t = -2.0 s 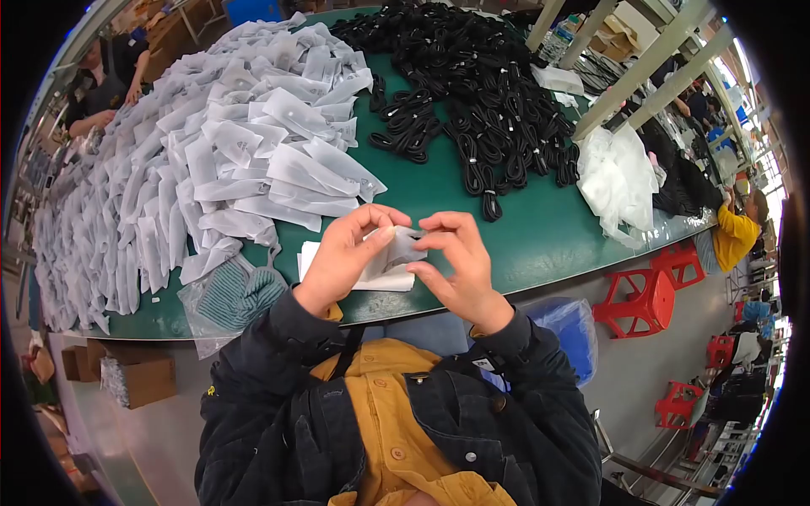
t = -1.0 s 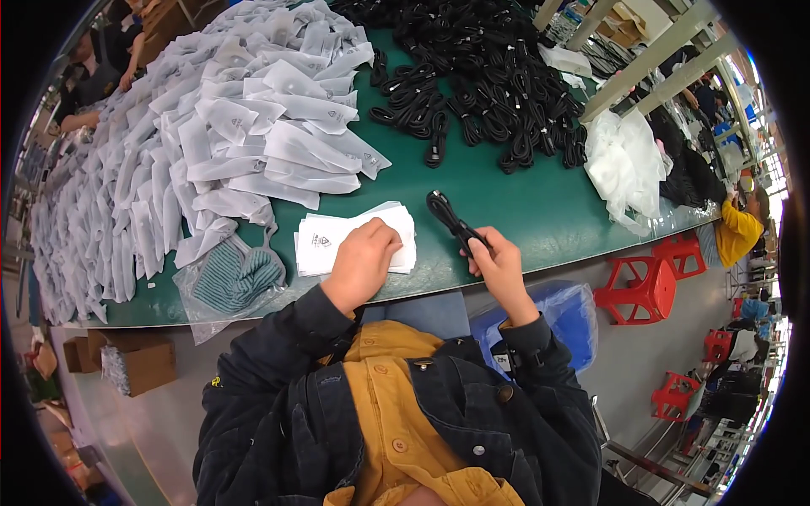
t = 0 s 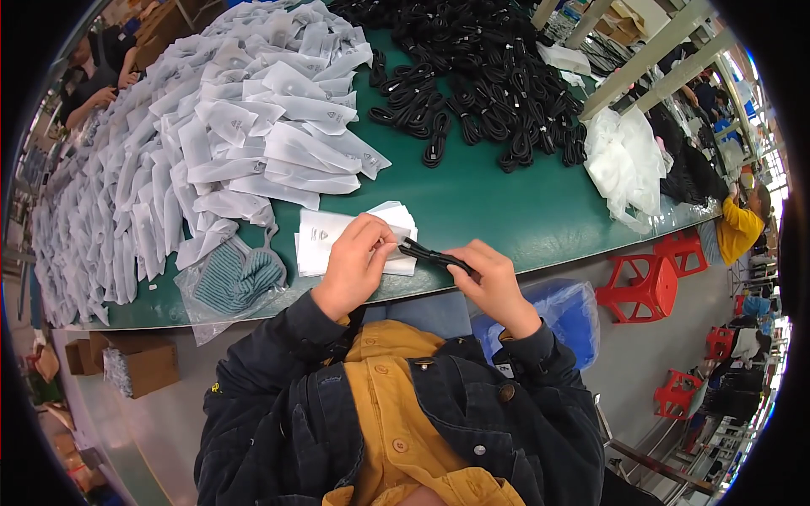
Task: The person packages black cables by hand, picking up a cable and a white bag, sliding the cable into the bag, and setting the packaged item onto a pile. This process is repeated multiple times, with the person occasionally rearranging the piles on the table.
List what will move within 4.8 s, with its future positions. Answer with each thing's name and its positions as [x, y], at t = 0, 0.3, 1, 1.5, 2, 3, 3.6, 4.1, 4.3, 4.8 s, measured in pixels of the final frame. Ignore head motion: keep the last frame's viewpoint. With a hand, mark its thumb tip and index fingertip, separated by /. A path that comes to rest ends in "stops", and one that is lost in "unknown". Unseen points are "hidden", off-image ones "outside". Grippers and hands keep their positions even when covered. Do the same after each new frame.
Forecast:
coiled black cable: [437, 257] [423, 256] [375, 221] hidden hidden hidden hidden hidden hidden hidden
white translucent bag: [342, 238] [338, 240] [364, 235] [297, 93] [309, 126] [309, 126] [309, 126] [309, 126] [309, 126] hidden
coiled black cable: hidden hidden hidden hidden [497, 182] [440, 266] [383, 175] hidden hidden hidden
white translucent bag: hidden hidden hidden [346, 242] [346, 242] [348, 248] [356, 209] [357, 244] [379, 238] [304, 95]
coiled black cable: hidden hidden hidden [407, 142] [429, 176] stops
left hand: [390, 245]/[387, 243] [393, 242]/[392, 240] [364, 195]/[363, 198] [310, 167]/[301, 143] [402, 256]/[398, 248] [404, 256]/[402, 253] [360, 183]/[358, 186] [360, 181]/[373, 181] [372, 194]/[385, 196] [383, 234]/[383, 212]
right hand: [453, 266]/[448, 252] [446, 269]/[436, 250] [400, 232]/[400, 197] [418, 155]/[416, 134] [487, 187]/[497, 178] [451, 269]/[444, 256] [431, 216]/[424, 187] [387, 226]/[384, 204] [388, 230]/[386, 227] [442, 192]/[440, 176]

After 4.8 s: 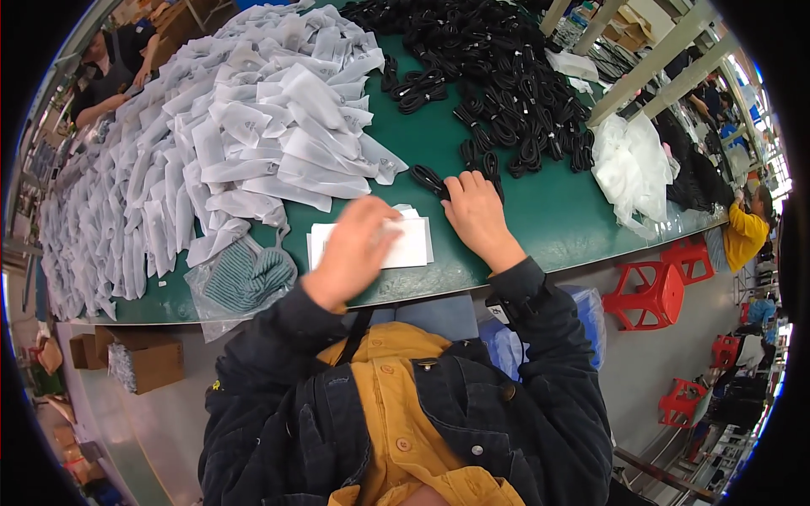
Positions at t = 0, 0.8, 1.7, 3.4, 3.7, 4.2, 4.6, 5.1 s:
coiled black cable: [434, 183] [451, 224] [431, 261] hidden hidden hidden hidden hidden
white translucent bag: [390, 243] [390, 243] [357, 230] [286, 190] stops
coiled black cable: [470, 157] [470, 157] [470, 157] [452, 245] [451, 248] [442, 262] stops
white translucent bag: hidden hidden [324, 251] [324, 251] [347, 241] stops
left hand: [394, 236]/[394, 215] [412, 247]/[406, 237] [405, 253]/[404, 249] [405, 250]/[400, 245] [402, 252]/[400, 246] stops
right hand: [452, 197]/[449, 182] [466, 236]/[464, 225] [450, 272]/[444, 250] [480, 258]/[473, 247] [477, 260]/[472, 249] [470, 265]/[457, 266] [470, 268]/[456, 273] [469, 271]/[455, 275]

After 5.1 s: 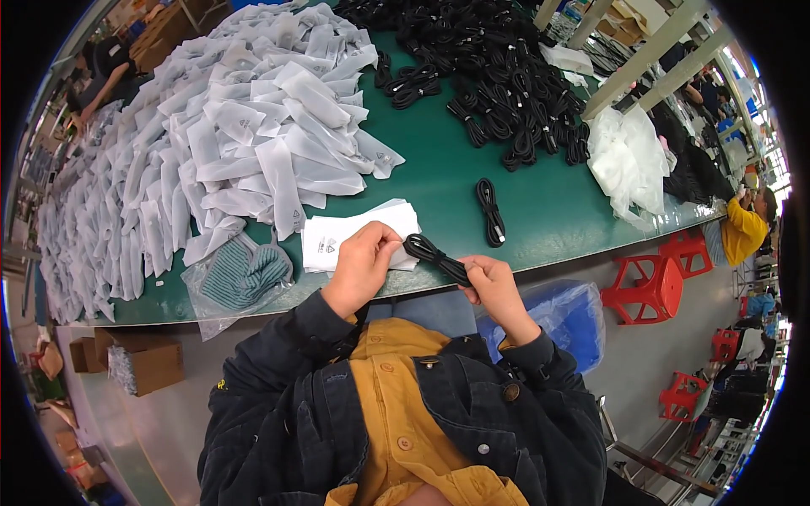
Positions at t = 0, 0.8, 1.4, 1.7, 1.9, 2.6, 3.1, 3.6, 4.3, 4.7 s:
coiled black cable: [438, 259] [422, 243] hidden hidden hidden hidden hidden hidden hidden hidden
white translucent bag: [342, 239] [353, 221] [285, 111] [287, 127] stops
coiled black cable: [490, 213] [490, 213] [490, 205] [482, 207] [459, 211] [465, 212] [461, 213] [459, 218] [440, 245] [442, 256]
white translucent bag: hidden [350, 245] [350, 245] [350, 245] [350, 245] [350, 245] [350, 245] [350, 245] [341, 241] [363, 217]
teal striped mitt: [244, 273] [244, 273] [244, 273] [246, 269] [245, 265] [226, 274] [219, 284] stops
left hand: [392, 244]/[392, 241] [403, 239]/[400, 236] [218, 146]/[219, 134] [258, 289]/[250, 268] [260, 282]/[248, 270] [195, 288]/[184, 273] [250, 290]/[246, 263] [404, 252]/[405, 241] [397, 238]/[394, 234] [409, 249]/[408, 244]
right hand: [465, 265]/[451, 269] [432, 257]/[426, 239] [493, 216]/[501, 196] [490, 224]/[494, 202] [471, 224]/[472, 202] [472, 224]/[472, 205] [466, 224]/[469, 203] [462, 227]/[468, 205] [452, 257]/[446, 235] [441, 258]/[437, 238]

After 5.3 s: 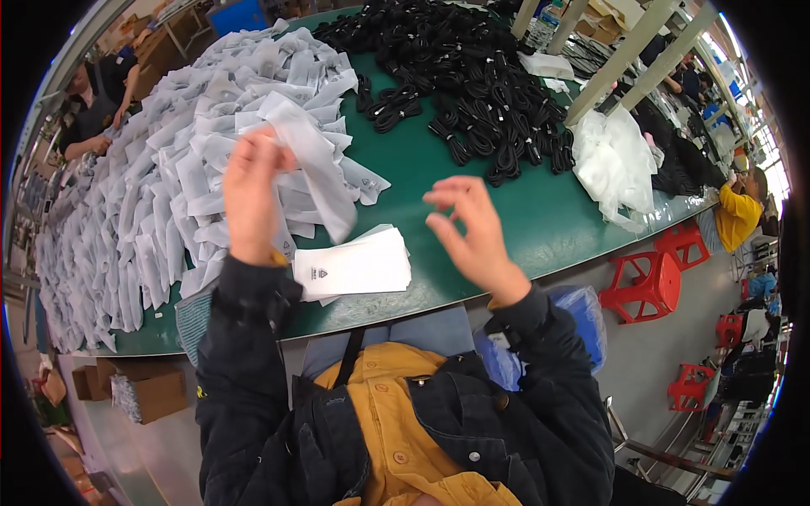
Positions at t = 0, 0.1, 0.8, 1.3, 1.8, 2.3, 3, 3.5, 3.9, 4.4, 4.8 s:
white translucent bag: [310, 164] [294, 151] [288, 214] [288, 214] [288, 214] [288, 214] [288, 214] [288, 214] [288, 214] hidden hidden
bunch of black cables: [509, 137] [509, 137] [494, 158] [460, 171] [488, 183] [488, 183] hidden hidden hidden hidden hidden
coiled black cable: hidden hidden hidden hidden [453, 209] [432, 282] [427, 292] [426, 283] [418, 260] hidden hidden
white translucent bag: [352, 267] [352, 267] [352, 267] [352, 267] [352, 267] [328, 289] [335, 270] [360, 249] [375, 272] [316, 211] [294, 226]
coiled black cable: hidden hidden hidden [430, 180] [407, 186] stops
left hand: [292, 163]/[288, 148] [279, 157]/[259, 130] [367, 315]/[369, 254] [390, 298]/[386, 275] [390, 285]/[385, 281] [382, 281]/[377, 278] [383, 288]/[381, 283] [383, 282]/[382, 280] [383, 264]/[378, 265] [277, 184]/[294, 176] [375, 280]/[375, 268]
right hand: [435, 216]/[434, 195] [468, 178]/[476, 156] [492, 136]/[514, 111] [458, 186]/[466, 156] [456, 225]/[460, 209] [442, 289]/[439, 272] [436, 286]/[426, 294] [421, 296]/[421, 275] [408, 281]/[414, 253] [419, 252]/[419, 225] [487, 222]/[491, 209]

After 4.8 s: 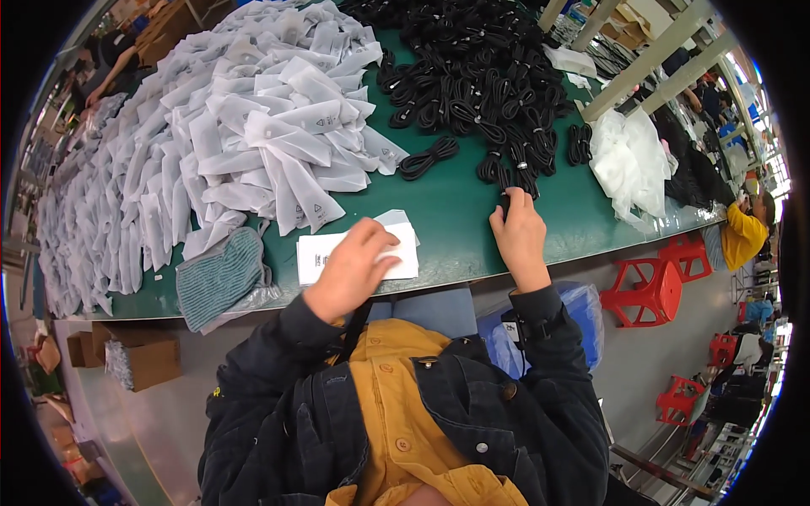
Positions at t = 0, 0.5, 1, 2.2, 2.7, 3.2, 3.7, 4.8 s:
coiled black cable: [505, 192] [458, 247] [438, 259] hidden hidden hidden hidden hidden
white translucent bag: [332, 256] [336, 254] [335, 254] [304, 135] [318, 167] stops
coiled black cable: [428, 158] [428, 158] [428, 158] [423, 161] [449, 208] [440, 251] [431, 273] [431, 265]
white translucent bag: hidden hidden hidden [360, 254] [360, 254] [335, 253] [338, 252] [372, 257]
left hand: [387, 250]/[389, 237] [397, 251]/[393, 247] [388, 252]/[386, 247] [288, 136]/[287, 119] [402, 256]/[398, 251] [395, 250]/[391, 248] [399, 261]/[401, 258] [397, 253]/[392, 248]
right hand: [502, 205]/[507, 192] [478, 259]/[475, 246] [462, 262]/[451, 253] [438, 166]/[437, 152] [453, 219]/[455, 199] [457, 265]/[452, 244] [441, 265]/[437, 263] [433, 272]/[426, 255]

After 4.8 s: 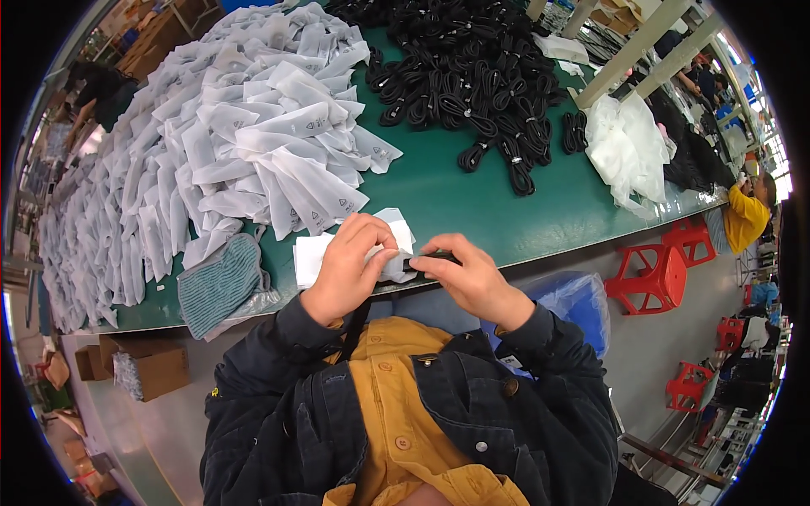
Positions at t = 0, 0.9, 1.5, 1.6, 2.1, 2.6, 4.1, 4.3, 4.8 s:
white translucent bag: [367, 257] [304, 147] [301, 133] [301, 133] [301, 133] [301, 133] hidden hidden hidden
coiled black cable: [518, 167] [487, 195] [466, 214] [454, 229] [436, 262] [431, 244] hidden hidden hidden
white translucent bag: hidden [353, 255] [353, 255] [330, 257] [330, 257] [332, 258] [267, 145] stops
coiled black cable: hidden hidden hidden hidden hidden hidden [450, 208] [449, 220] [436, 261]
left hand: [392, 252]/[387, 247] [262, 148]/[268, 137] [397, 254]/[393, 250] [396, 252]/[391, 249] [392, 253]/[389, 249] [392, 250]/[389, 245] [398, 260]/[399, 251] [399, 258]/[396, 251] [386, 251]/[385, 248]
right hand: [430, 269]/[421, 252] [496, 175]/[499, 158] [491, 223]/[480, 216] [481, 237]/[468, 231] [468, 257]/[453, 253] [439, 256]/[424, 241] [465, 219]/[459, 204] [464, 233]/[457, 214] [456, 268]/[442, 252]

